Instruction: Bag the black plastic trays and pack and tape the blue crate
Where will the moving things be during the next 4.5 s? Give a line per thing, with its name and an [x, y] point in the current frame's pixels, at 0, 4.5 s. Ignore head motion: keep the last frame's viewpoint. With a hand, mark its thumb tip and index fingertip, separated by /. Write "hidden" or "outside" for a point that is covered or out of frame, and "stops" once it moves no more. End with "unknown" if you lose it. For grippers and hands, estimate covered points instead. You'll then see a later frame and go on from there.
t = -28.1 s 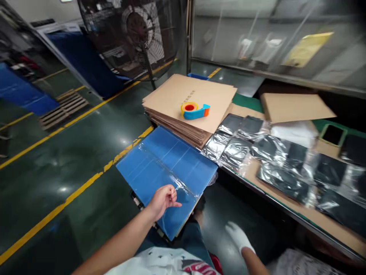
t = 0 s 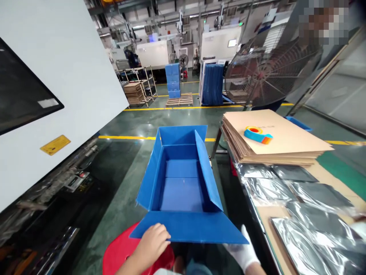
blue plastic crate: [183, 186] [188, 122]
printed brown cardboard sheet: [273, 131] [182, 145]
right hand: [252, 228]/[244, 228] [231, 176]/[221, 172]

